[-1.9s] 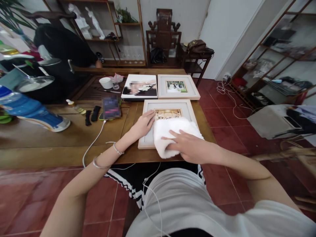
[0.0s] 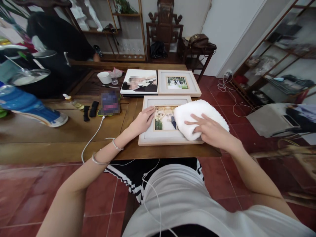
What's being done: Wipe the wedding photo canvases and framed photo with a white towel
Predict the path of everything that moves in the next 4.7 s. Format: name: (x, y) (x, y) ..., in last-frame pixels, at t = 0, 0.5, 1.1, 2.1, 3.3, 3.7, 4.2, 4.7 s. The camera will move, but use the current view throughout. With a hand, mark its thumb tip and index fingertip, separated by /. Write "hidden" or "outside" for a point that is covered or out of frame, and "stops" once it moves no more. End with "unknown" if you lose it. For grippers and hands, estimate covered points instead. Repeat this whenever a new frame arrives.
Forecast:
white folded towel: (198, 119) (194, 101) (193, 105) (187, 97) (179, 95) (171, 125) (192, 98) (195, 128)
left hand: (156, 115)/(159, 110) (155, 115)/(158, 109) (156, 115)/(159, 110) (156, 115)/(159, 110) (155, 112)/(158, 107) (151, 110)/(154, 103) (156, 117)/(158, 108) (155, 115)/(158, 108)
right hand: (205, 134)/(191, 136) (194, 114)/(183, 111) (193, 118)/(180, 113) (186, 108)/(175, 106) (176, 108)/(166, 104) (175, 138)/(161, 141) (191, 112)/(180, 106) (198, 143)/(181, 143)

